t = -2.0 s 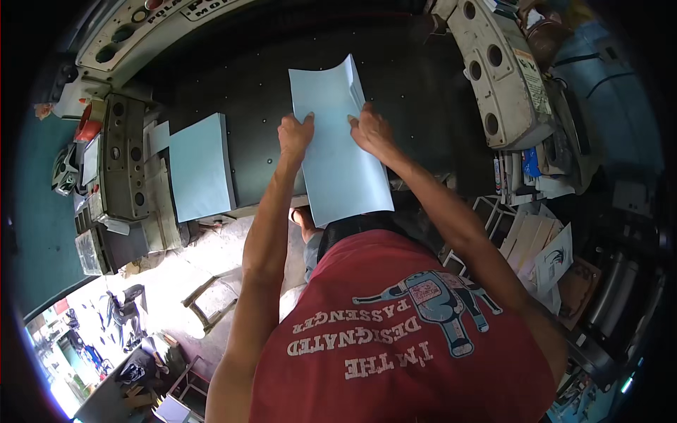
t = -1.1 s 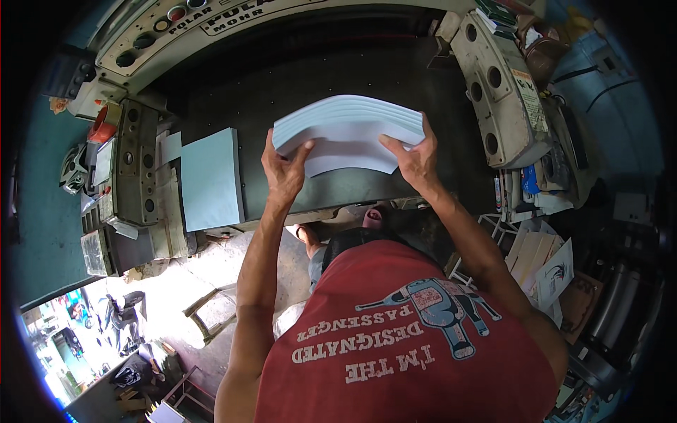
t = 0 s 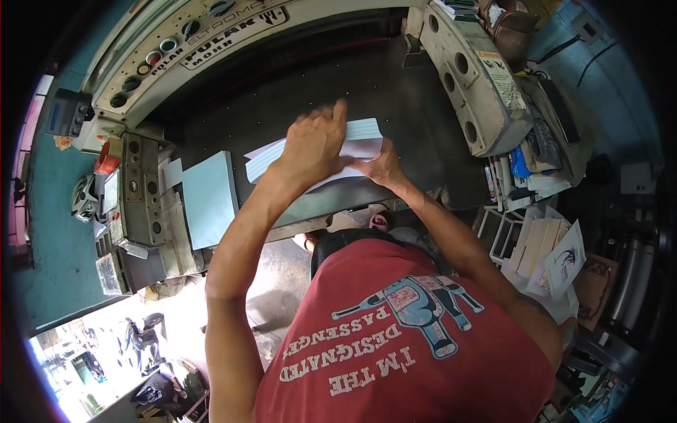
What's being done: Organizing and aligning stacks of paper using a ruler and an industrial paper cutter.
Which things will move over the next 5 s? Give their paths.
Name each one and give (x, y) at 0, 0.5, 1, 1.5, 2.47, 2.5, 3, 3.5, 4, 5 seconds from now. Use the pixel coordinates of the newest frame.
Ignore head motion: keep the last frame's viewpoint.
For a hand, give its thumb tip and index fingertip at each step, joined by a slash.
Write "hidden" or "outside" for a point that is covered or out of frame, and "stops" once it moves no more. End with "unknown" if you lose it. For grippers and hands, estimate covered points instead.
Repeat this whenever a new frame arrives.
light blue paper stack: (344, 148) (318, 147) (325, 150) (330, 147) (209, 197) (210, 197) (220, 195) stops
left hand: (350, 149)/(344, 100) (282, 155)/(272, 137) (294, 167)/(280, 162) (305, 170)/(291, 161) (197, 220)/(201, 221) (198, 221)/(202, 223) (205, 218)/(210, 221) (209, 220)/(215, 226) (211, 218)/(219, 225) (217, 232)/(234, 240)
right hand: (344, 160)/(348, 135) (374, 136)/(374, 117) (359, 146)/(366, 130) (367, 147)/(371, 134) (196, 171)/(203, 158) (196, 172)/(203, 159) (208, 170)/(215, 157) (206, 174)/(212, 163) (205, 176)/(210, 161) (210, 173)/(214, 158)

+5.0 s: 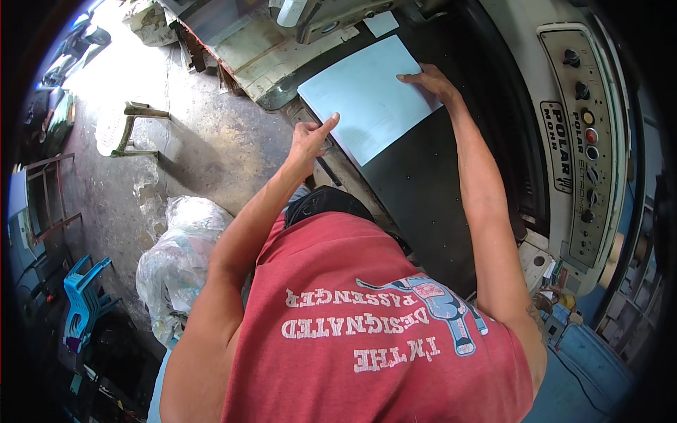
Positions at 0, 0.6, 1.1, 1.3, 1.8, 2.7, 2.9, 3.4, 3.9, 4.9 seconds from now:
light blue paper stack: (370, 97) (352, 126) (430, 179) (457, 199) (458, 213) (449, 216) (436, 192) (483, 230) (498, 231) (501, 241)
left hand: (336, 116)/(314, 126) (317, 116)/(302, 98) (392, 166)/(394, 130) (421, 179)/(430, 149) (436, 188)/(447, 157) (408, 190)/(414, 169) (417, 197)/(427, 179) (453, 200)/(463, 163) (501, 217)/(504, 186) (496, 250)/(539, 250)
right hand: (399, 79)/(406, 70) (396, 114)/(396, 104) (453, 210)/(457, 196) (465, 235)/(482, 226) (459, 242)/(478, 241) (456, 260)/(495, 253) (453, 225)/(509, 207) (487, 257)/(507, 243) (492, 251)/(508, 245) (481, 243)/(498, 237)

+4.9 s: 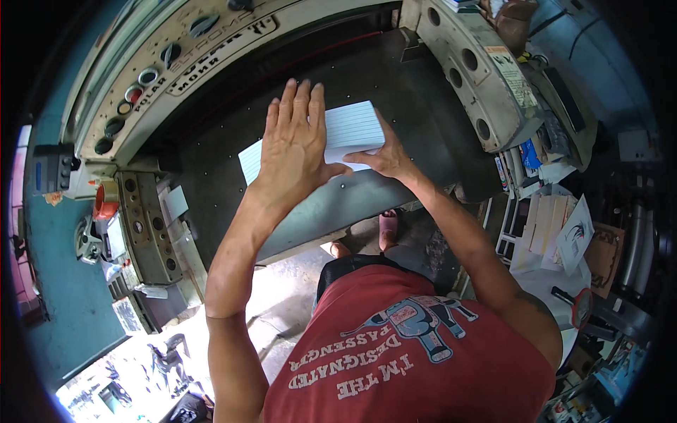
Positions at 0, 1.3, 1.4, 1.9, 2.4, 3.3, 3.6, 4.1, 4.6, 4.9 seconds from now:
light blue paper stack: (333, 135) (310, 120) (310, 121) (315, 122) (312, 120) (308, 132) (310, 170) (301, 202) (277, 263) (264, 328)
left hand: (340, 150)/(325, 82) (268, 153)/(256, 140) (274, 155)/(262, 143) (286, 156)/(269, 145) (283, 154)/(266, 143) (262, 144)/(264, 143) (254, 172)/(270, 171) (255, 209)/(269, 206) (246, 293)/(261, 283) (257, 357)/(268, 346)
right hand: (345, 158)/(354, 118) (355, 119)/(363, 107) (355, 124)/(356, 111) (358, 124)/(363, 110) (356, 122)/(372, 119) (349, 104)/(353, 103) (337, 136)/(347, 141) (330, 167)/(343, 172) (273, 229)/(289, 219) (242, 310)/(254, 289)

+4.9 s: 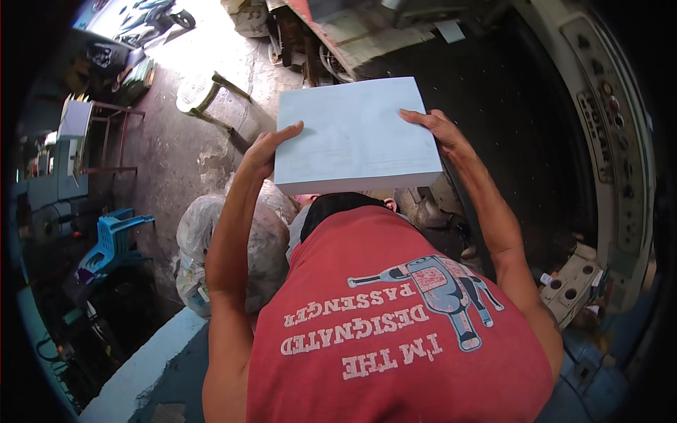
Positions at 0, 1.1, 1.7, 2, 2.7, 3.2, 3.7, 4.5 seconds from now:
light blue paper stack: (355, 134) (164, 106) (156, 95) (141, 112) (77, 137) (53, 120) stops
left hand: (300, 124)/(305, 135) (132, 131)/(145, 136) (133, 108)/(136, 129) (119, 128)/(123, 144) (67, 152)/(74, 154) (44, 135)/(50, 134) (49, 128)/(54, 128) (50, 130)/(55, 133)
right hand: (402, 114)/(404, 122) (172, 70)/(180, 76) (173, 67)/(176, 74) (157, 84)/(161, 87) (81, 115)/(87, 116) (52, 103)/(55, 102) (54, 100)/(57, 103) (57, 102)/(58, 105)

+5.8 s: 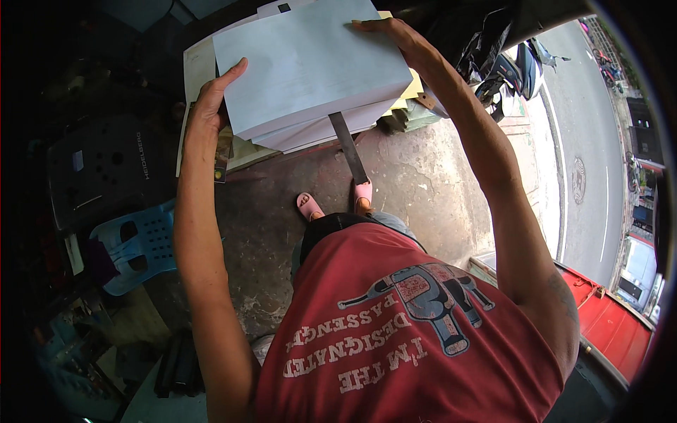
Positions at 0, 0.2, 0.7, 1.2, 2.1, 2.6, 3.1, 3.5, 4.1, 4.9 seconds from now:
light blue paper stack: (310, 68) (309, 72) (302, 76) (305, 75) (303, 74) (303, 76) (295, 73) (279, 78) (284, 53) (396, 328)
left hand: (248, 59)/(250, 64) (247, 63)/(247, 67) (239, 69)/(243, 75) (244, 67)/(244, 73) (242, 70)/(242, 76) (241, 73)/(239, 79) (218, 84)/(222, 92) (197, 96)/(202, 106) (195, 77)/(200, 78) (353, 291)/(366, 244)
right hand: (358, 23)/(350, 25) (357, 26)/(351, 28) (350, 30)/(339, 29) (363, 55)/(346, 32) (355, 43)/(342, 35) (352, 37)/(343, 34) (342, 38)/(349, 44) (338, 44)/(341, 50) (342, 25)/(355, 26) (437, 368)/(449, 341)

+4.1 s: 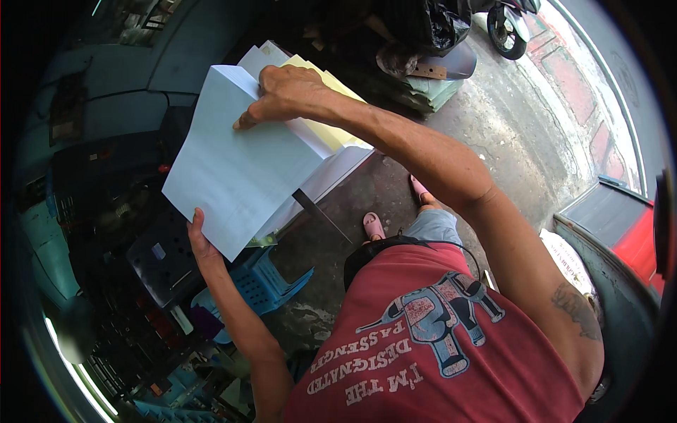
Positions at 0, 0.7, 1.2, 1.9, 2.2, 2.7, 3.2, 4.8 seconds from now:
light blue paper stack: (239, 159) (391, 371) (433, 414) outside outside outside outside hidden
left hand: (196, 209)/(205, 196) (327, 356)/(336, 320) (440, 411)/(448, 397) outside outside outside outside (394, 390)/(391, 385)
right hand: (243, 130)/(270, 99) (440, 402)/(462, 375) outside/(439, 418) outside outside outside outside (447, 402)/(448, 399)

